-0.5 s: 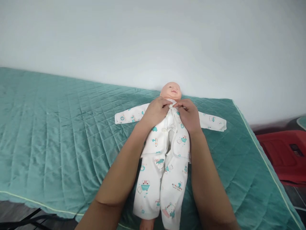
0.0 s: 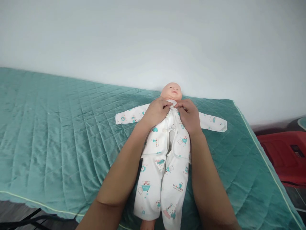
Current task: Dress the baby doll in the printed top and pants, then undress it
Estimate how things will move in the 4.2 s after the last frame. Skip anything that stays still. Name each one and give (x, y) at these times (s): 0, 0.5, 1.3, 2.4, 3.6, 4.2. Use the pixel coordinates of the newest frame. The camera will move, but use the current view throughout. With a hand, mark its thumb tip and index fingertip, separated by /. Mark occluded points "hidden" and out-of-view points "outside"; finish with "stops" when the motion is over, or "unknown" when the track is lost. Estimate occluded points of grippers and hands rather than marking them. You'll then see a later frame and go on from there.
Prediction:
left hand: (169, 106)/(175, 109) (168, 104)/(175, 103) (165, 104)/(171, 104) (171, 117)/(173, 120) (171, 119)/(169, 118) (169, 120)/(169, 117)
right hand: (181, 108)/(174, 109) (181, 107)/(173, 105) (186, 106)/(181, 105) (176, 119)/(176, 120) (167, 125)/(170, 119) (168, 125)/(171, 117)

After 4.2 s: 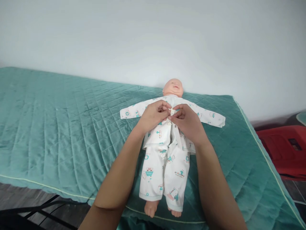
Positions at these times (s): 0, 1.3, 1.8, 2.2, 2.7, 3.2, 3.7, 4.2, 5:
left hand: (171, 113)/(171, 110) (170, 112)/(174, 110) (172, 111)/(174, 109) (173, 110)/(174, 108) (172, 115)/(171, 117) (172, 124)/(170, 129) (169, 127)/(169, 129) (175, 127)/(170, 126) (177, 124)/(172, 125)
right hand: (170, 117)/(173, 111) (179, 114)/(176, 115) (178, 114)/(175, 115) (182, 112)/(178, 113) (181, 115)/(184, 124) (170, 133)/(174, 128) (175, 126)/(176, 128) (177, 125)/(181, 131) (172, 120)/(175, 129)

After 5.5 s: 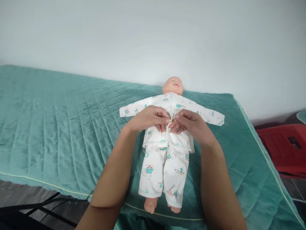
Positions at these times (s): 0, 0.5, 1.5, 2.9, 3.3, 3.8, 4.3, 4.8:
left hand: (174, 122)/(170, 124) (167, 126)/(170, 124) (167, 127)/(167, 126) (125, 117)/(123, 105) (120, 114)/(124, 106) (124, 109)/(121, 102) (117, 102)/(118, 97) (119, 105)/(118, 101)
right hand: (174, 114)/(175, 122) (174, 114)/(175, 123) (172, 122)/(172, 123) (209, 119)/(215, 113) (215, 121)/(217, 116) (210, 121)/(214, 115) stops

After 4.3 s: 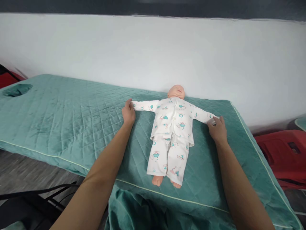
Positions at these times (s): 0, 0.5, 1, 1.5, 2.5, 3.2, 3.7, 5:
left hand: (131, 104)/(132, 100) (133, 106)/(132, 103) (131, 108)/(130, 100) (130, 113)/(129, 108) (153, 184)/(156, 180) (170, 189)/(171, 192) (170, 186)/(174, 182) (159, 178)/(156, 162)
right hand: (208, 123)/(212, 118) (208, 122)/(213, 116) (207, 122)/(212, 115) (210, 125)/(216, 119) (184, 184)/(182, 180) (194, 196)/(191, 195) (191, 199)/(188, 187) (167, 177)/(163, 173)

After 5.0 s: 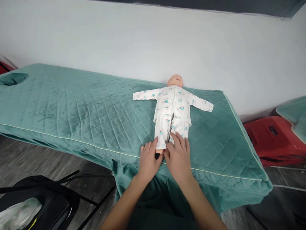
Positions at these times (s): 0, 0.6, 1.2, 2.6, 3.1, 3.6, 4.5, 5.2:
left hand: (161, 150)/(158, 138) (160, 153)/(159, 141) (160, 153)/(158, 150) (149, 113)/(149, 110) (161, 98)/(163, 97) (162, 93)/(165, 93) (153, 95)/(155, 94) (136, 110)/(138, 109)
right hand: (168, 148)/(164, 146) (170, 152)/(166, 150) (170, 152)/(165, 151) (193, 131)/(196, 124) unknown

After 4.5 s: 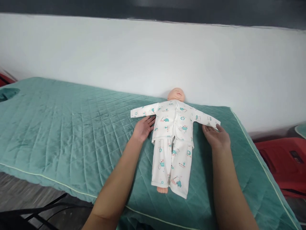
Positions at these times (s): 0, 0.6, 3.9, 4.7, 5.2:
left hand: (150, 117)/(153, 116) (127, 141)/(130, 137) unknown

